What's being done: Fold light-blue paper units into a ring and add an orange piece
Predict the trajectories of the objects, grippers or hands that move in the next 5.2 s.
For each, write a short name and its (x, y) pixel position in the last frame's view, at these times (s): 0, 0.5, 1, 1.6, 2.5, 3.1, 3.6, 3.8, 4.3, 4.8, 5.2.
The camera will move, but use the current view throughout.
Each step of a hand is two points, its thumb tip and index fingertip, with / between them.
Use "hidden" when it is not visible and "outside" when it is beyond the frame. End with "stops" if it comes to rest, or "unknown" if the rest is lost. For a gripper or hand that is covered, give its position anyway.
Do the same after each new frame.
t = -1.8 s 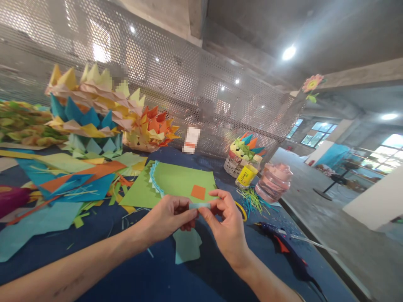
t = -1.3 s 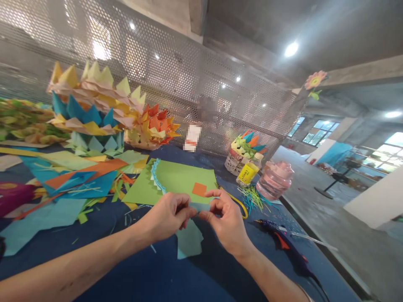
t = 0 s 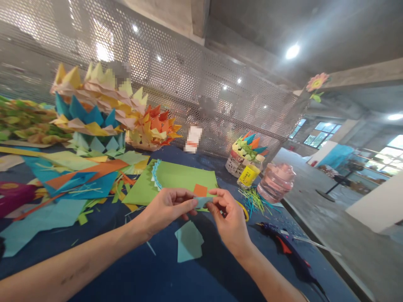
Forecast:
left hand: (201, 201)/(202, 203) (199, 204)/(195, 209) (199, 206)/(194, 210) (202, 209)/(202, 209) (200, 216)/(203, 205) (199, 215)/(202, 205) (204, 217)/(197, 221) (202, 210)/(194, 217) (201, 214)/(203, 212) (193, 204)/(208, 194) (196, 204)/(199, 210)
right hand: (208, 202)/(209, 193) (206, 206)/(207, 195) (205, 207)/(205, 200) (205, 211)/(199, 218) (203, 208)/(204, 211) (201, 209)/(209, 193) (205, 212)/(212, 205) (205, 204)/(210, 194) (206, 201)/(204, 206) (205, 204)/(203, 208) (202, 205)/(200, 210)

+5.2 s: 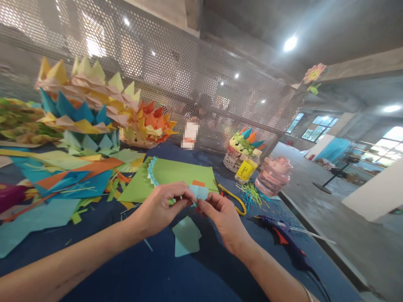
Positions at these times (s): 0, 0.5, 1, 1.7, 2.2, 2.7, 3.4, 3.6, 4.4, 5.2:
small light-blue paper piece: (198, 193) (198, 194) (196, 196) (198, 199) (193, 203) (193, 196) (194, 195) (195, 195) (197, 197) (198, 201)
left hand: (192, 199)/(196, 205) (195, 200)/(193, 204) (194, 201)/(191, 203) (193, 204)/(192, 204) (194, 206)/(189, 189) (197, 201)/(198, 200) (192, 190)/(188, 197) (192, 192)/(189, 199) (197, 198)/(190, 205) (197, 210)/(190, 216)
right hand: (197, 200)/(196, 205) (195, 205)/(195, 202) (191, 209)/(195, 204) (188, 213)/(194, 201) (188, 213)/(197, 199) (190, 208)/(196, 197) (199, 207)/(193, 201) (195, 206)/(191, 207) (197, 203)/(200, 207) (198, 205)/(209, 195)

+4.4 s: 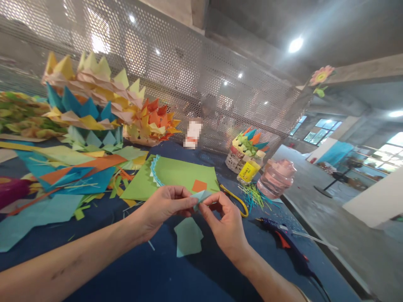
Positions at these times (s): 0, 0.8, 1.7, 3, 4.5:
left hand: (201, 199)/(193, 206) (200, 211)/(193, 217) (196, 188)/(190, 194) (200, 202)/(196, 202) (202, 204)/(199, 210)
right hand: (200, 204)/(204, 208) (202, 206)/(213, 196) (199, 209)/(192, 207) (202, 206)/(201, 200) (199, 208)/(206, 194)

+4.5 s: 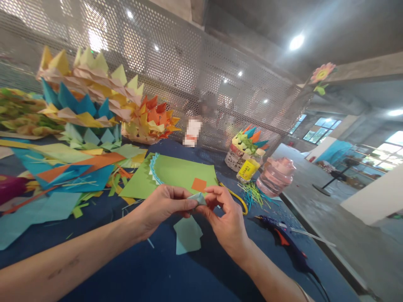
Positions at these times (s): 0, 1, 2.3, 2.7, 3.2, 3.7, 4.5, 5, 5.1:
left hand: (201, 201)/(198, 208) (202, 203)/(197, 207) (199, 202)/(196, 199) (201, 202)/(200, 204) (202, 204)/(198, 211) (201, 199)/(197, 209) (200, 203)/(194, 210) (199, 196)/(194, 204) (200, 195)/(195, 204)
right hand: (198, 206)/(205, 192) (200, 202)/(205, 189) (202, 203)/(201, 194) (201, 201)/(201, 203) (202, 204)/(197, 203) (204, 205)/(197, 204) (198, 206)/(207, 195) (201, 203)/(202, 201) (202, 204)/(198, 199)

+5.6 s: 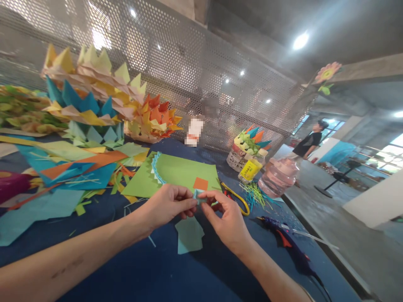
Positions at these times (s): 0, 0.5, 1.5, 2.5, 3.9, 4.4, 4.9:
left hand: (203, 202)/(196, 208) (202, 201)/(195, 207) (204, 206)/(200, 211) (198, 209)/(198, 213) (200, 202)/(191, 214) (197, 200)/(186, 211) (207, 208)/(201, 210)
right hand: (202, 204)/(198, 198) (201, 204)/(197, 196) (204, 202)/(202, 202) (204, 207)/(200, 208) (199, 205)/(209, 186) (208, 206)/(206, 189) (203, 201)/(204, 203)

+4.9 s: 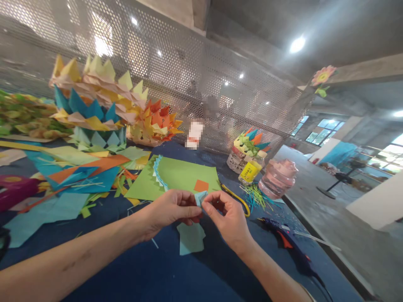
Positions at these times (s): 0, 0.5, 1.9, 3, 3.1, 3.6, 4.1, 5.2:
small light-blue paper piece: (200, 198) (200, 193) (187, 191) (188, 192) (188, 192) (184, 193) (184, 200) (186, 193)
left hand: (208, 210)/(202, 212) (201, 202)/(199, 202) (187, 199)/(183, 204) (190, 197)/(180, 203) (189, 198)/(179, 205) (185, 196)/(175, 204) (186, 200)/(177, 205) (189, 203)/(180, 208)
right hand: (203, 203)/(205, 205) (201, 201)/(200, 200) (190, 199)/(184, 199) (185, 198)/(194, 186) (184, 199)/(194, 185) (191, 193)/(194, 185) (189, 198)/(192, 193) (187, 200)/(185, 196)

